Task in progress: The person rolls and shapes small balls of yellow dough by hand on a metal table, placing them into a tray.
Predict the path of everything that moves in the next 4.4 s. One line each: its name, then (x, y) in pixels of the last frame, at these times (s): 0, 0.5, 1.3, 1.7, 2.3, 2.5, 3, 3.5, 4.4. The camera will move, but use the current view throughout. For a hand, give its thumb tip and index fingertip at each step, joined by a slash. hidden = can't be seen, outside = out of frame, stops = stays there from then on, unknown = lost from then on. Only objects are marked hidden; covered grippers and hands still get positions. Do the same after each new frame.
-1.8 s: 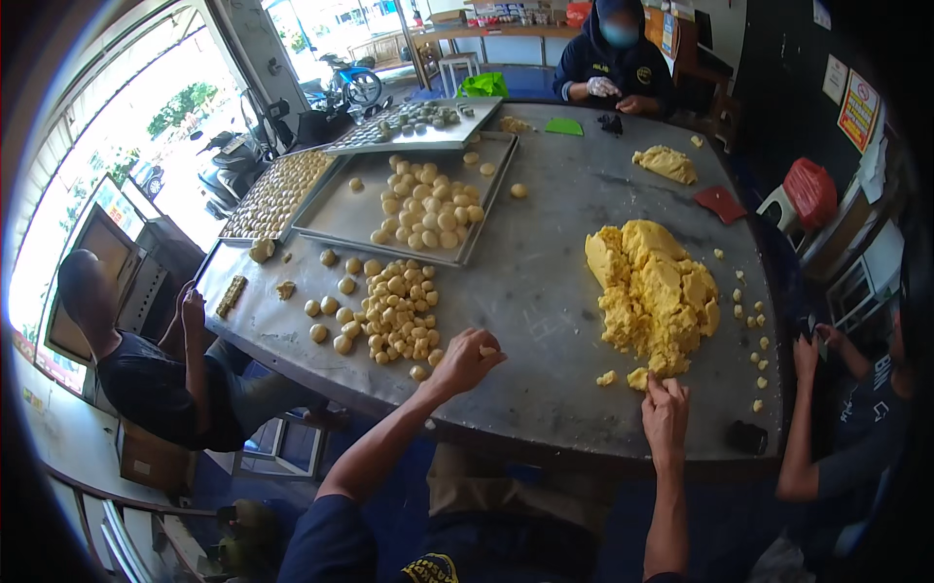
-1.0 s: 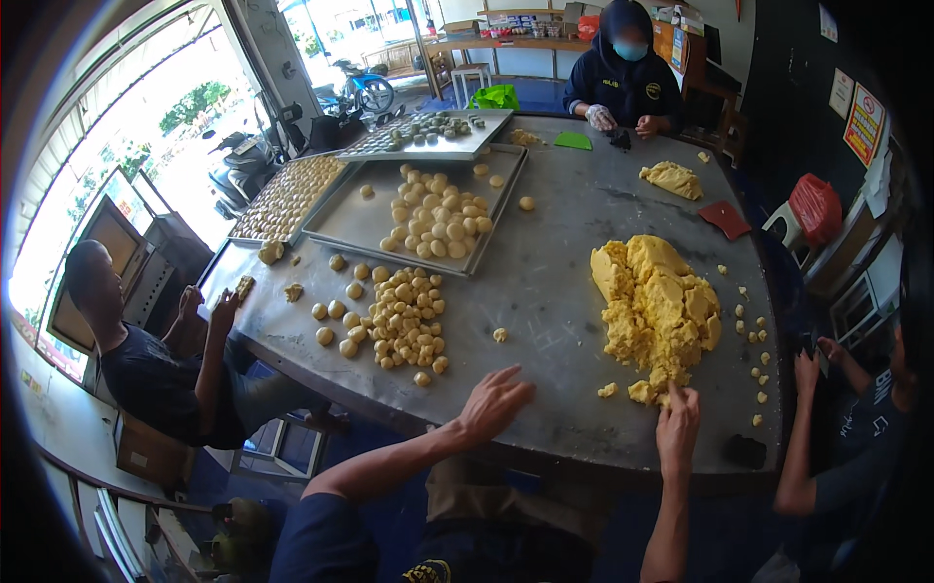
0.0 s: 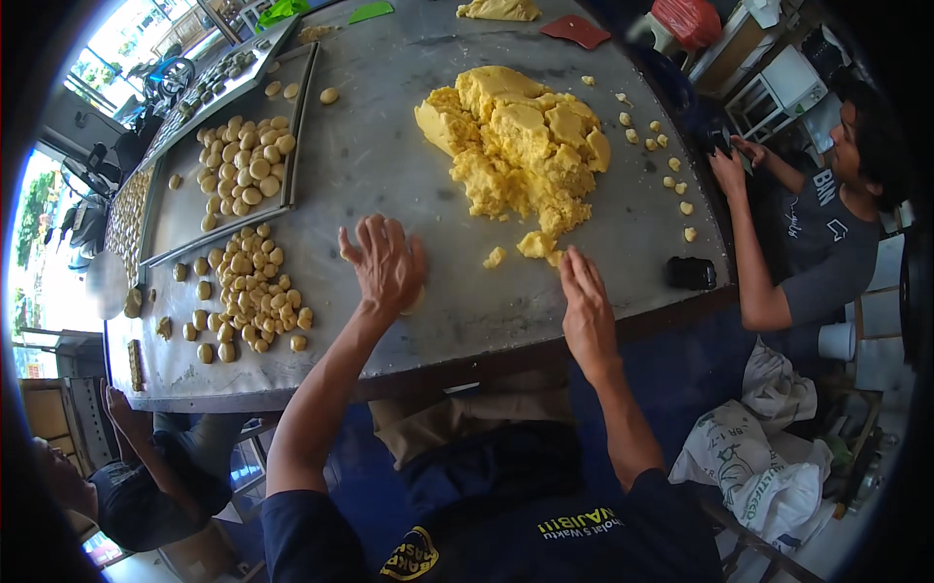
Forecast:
small dough ball: (413, 302) (410, 293) (466, 297) (461, 309) (428, 305) (417, 304) (424, 305) (410, 300) hidden
left hand: (414, 244)/(401, 232) (403, 293)/(390, 277) (480, 302)/(473, 293) (487, 307)/(476, 292) (435, 287)/(457, 304) (408, 296)/(427, 297) (420, 295)/(431, 294) (393, 274)/(396, 279) (337, 269)/(354, 244)
right hand: (574, 285)/(566, 256) (590, 252)/(576, 229) (487, 312)/(477, 286) (474, 327)/(462, 296) (540, 265)/(530, 241) (546, 257)/(540, 235) (558, 260)/(548, 241) (563, 281)/(551, 252) (550, 264)/(549, 230)

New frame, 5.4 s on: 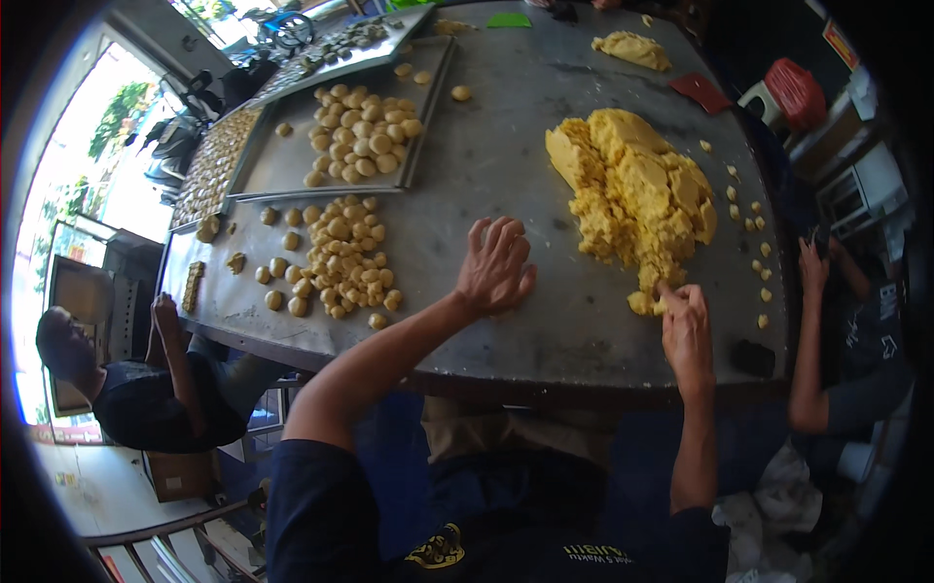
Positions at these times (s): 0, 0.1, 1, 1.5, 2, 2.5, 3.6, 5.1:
small dough ball: hidden hidden (497, 308) (593, 315) (556, 328) (565, 346) hidden hidden
crumbly yellow filling clump: (645, 303) (648, 303) (642, 301) (642, 301) (642, 301) (642, 301) (641, 284) (643, 279)
left hand: (531, 276)/(525, 245) (537, 277)/(533, 250) (488, 294)/(487, 281) (570, 312)/(583, 307) (565, 336)/(557, 314) (581, 345)/(577, 333) (519, 318)/(517, 311) (394, 304)/(403, 284)
right hand: (668, 311)/(666, 285) (672, 315)/(675, 291) (667, 339)/(665, 304) (588, 342)/(589, 310) (558, 343)/(556, 330) (569, 333)/(580, 302) (647, 306)/(649, 280) (647, 298)/(656, 272)

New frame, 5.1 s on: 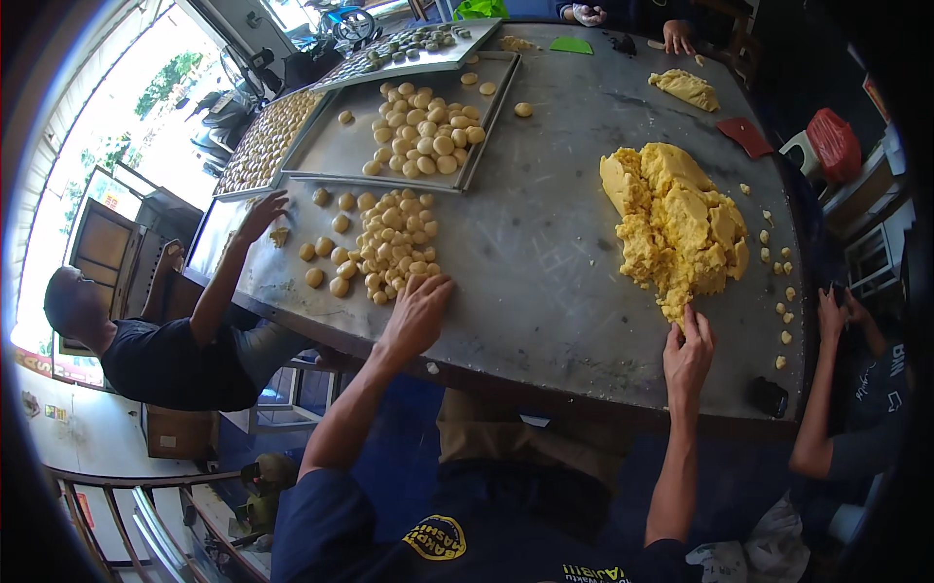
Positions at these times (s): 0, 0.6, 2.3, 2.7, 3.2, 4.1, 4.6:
small dough ball: hidden hidden hidden (543, 338) (562, 340) (601, 344) (588, 342)
crumbly yellow filling clump: (676, 309) (681, 318) (677, 324) (685, 338) (674, 336) hidden hidden
left hand: (439, 298)/(451, 281) (519, 297)/(526, 280) (565, 316)/(561, 295) (581, 296)/(577, 275) (576, 300)/(571, 282) (593, 331)/(603, 332) (593, 357)/(590, 341)
right hand: (677, 329)/(688, 304) (683, 347)/(696, 320) (683, 342)/(684, 322) (691, 361)/(701, 331) (672, 361)/(668, 338) (607, 359)/(616, 325) (586, 366)/(583, 348)

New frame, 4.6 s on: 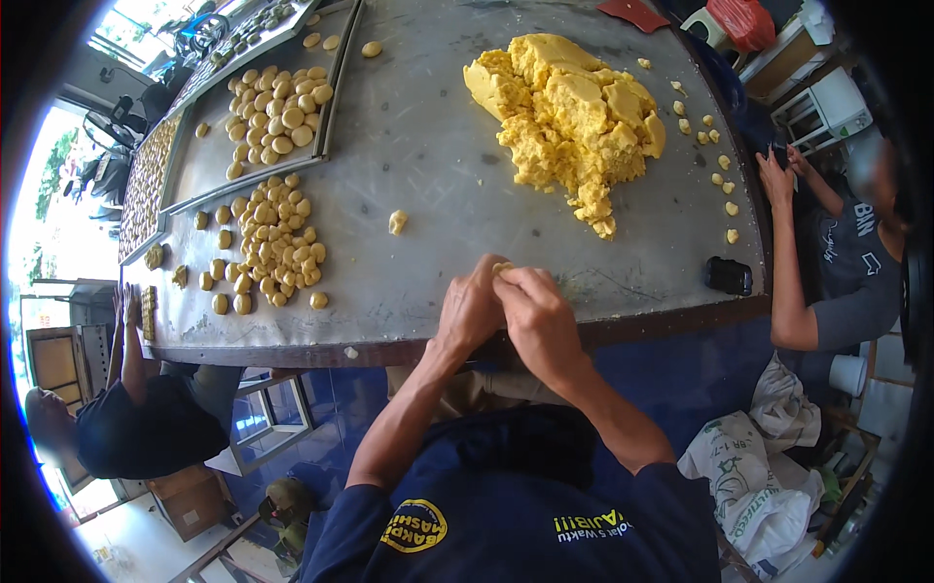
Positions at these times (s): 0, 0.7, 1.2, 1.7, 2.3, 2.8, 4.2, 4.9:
small dough ball: (501, 270) hidden hidden (449, 264) (413, 270) hidden hidden hidden
small dough ball: (397, 222) (397, 222) (397, 222) (397, 222) (397, 222) hidden hidden (441, 247)
crumbly yellow filling clump: hidden (586, 203) (595, 212) (581, 198) (596, 209) (593, 207) (601, 216) (602, 215)
left hand: (512, 284)/(504, 268) (497, 264)/(504, 273) (472, 271)/(473, 261) (438, 222)/(438, 225) (407, 270)/(399, 241) (420, 244)/(422, 226) (474, 220)/(458, 191) (440, 259)/(426, 245)
right hand: (504, 299)/(493, 281) (594, 214)/(588, 183) (598, 241)/(595, 217) (588, 214)/(590, 186) (606, 228)/(608, 192) (609, 224)/(605, 192) (621, 235)/(621, 211) (635, 256)/(639, 226)

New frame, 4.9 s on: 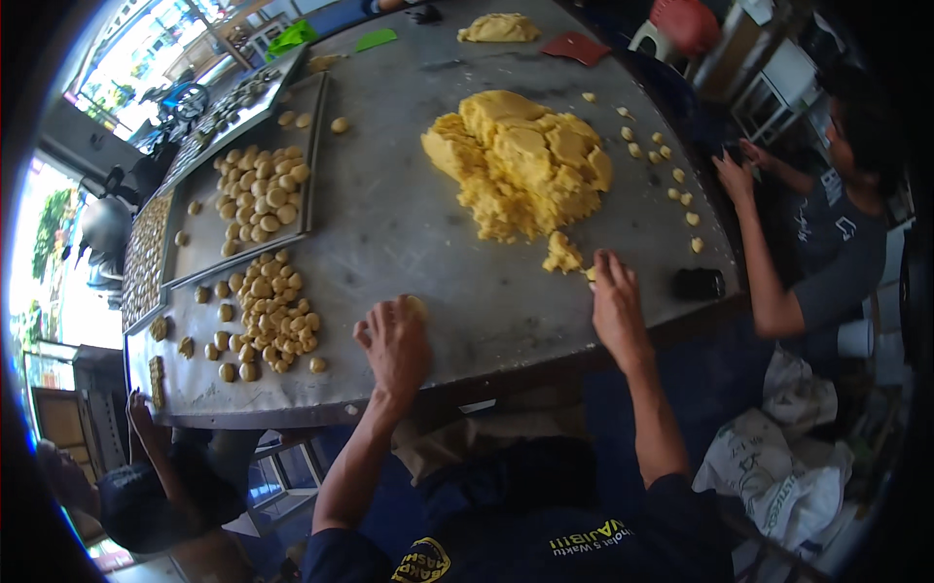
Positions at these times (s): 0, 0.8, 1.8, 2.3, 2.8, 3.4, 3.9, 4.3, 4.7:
small dough ball: (416, 308) (489, 300) hidden hidden (435, 318) (436, 331) hidden hidden hidden
crumbly yellow filling clump: (562, 255) (562, 255) (567, 258) (569, 260) (565, 261) (569, 256) (579, 243) (567, 239) (549, 248)
left hand: (417, 319)/(403, 307) (484, 305)/(480, 297) (482, 310)/(478, 314) (442, 313)/(443, 314) (429, 299)/(423, 301) (429, 330)/(423, 314) (347, 364)/(341, 348) (419, 313)/(412, 302) (445, 266)/(421, 257)
right hand: (597, 286)/(597, 257) (496, 317)/(481, 294) (519, 280)/(508, 252) (571, 273)/(568, 254) (574, 279)/(567, 252) (578, 272)/(572, 246) (577, 247)/(581, 210) (573, 246)/(578, 214) (564, 258)/(559, 234)

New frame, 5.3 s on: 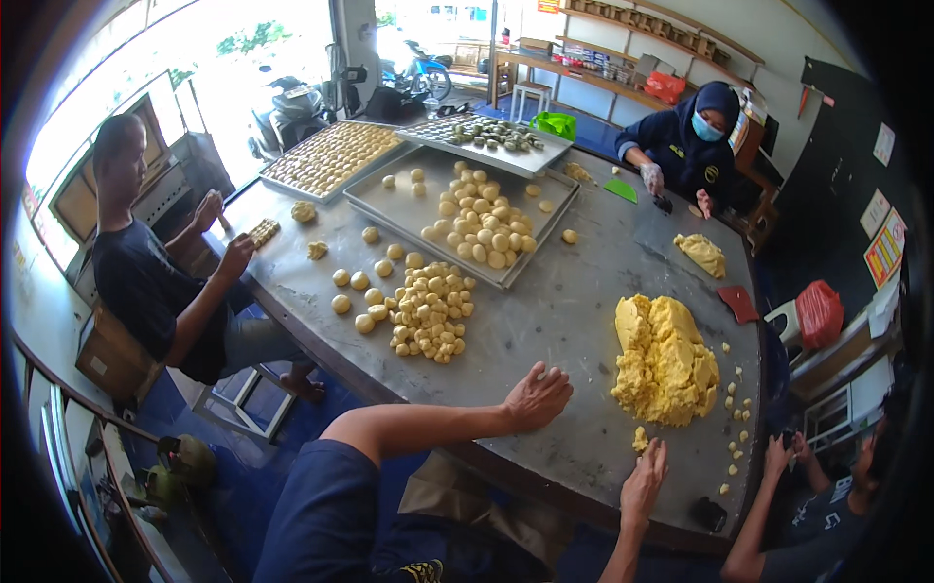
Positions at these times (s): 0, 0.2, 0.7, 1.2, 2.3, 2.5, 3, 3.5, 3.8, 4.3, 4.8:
small dough ball: hidden hidden (539, 418) (575, 438) (553, 425) (549, 422) (532, 422) (532, 419) (523, 420) hidden hidden
crumbly yellow filling clump: hidden hidden hidden hidden hidden hidden (663, 400) (642, 416) (645, 434) (646, 431) (641, 440)
left hand: (568, 402)/(564, 386) (557, 395)/(550, 378) (545, 409)/(540, 403) (573, 445)/(570, 438) (568, 430)/(562, 441) (559, 424)/(555, 431) (542, 413)/(544, 411) (564, 376)/(559, 369) (520, 412)/(525, 392) (475, 281)/(439, 256) (467, 290)/(453, 267)
right hand: (646, 459)/(656, 441) (641, 457)/(649, 441) (641, 480)/(646, 458) (583, 456)/(591, 432) (632, 439)/(639, 425) (666, 410)/(679, 394) (656, 402)/(666, 398) (635, 424)/(647, 411) (637, 441)/(654, 424) (635, 442)/(657, 420) (629, 449)/(652, 428)

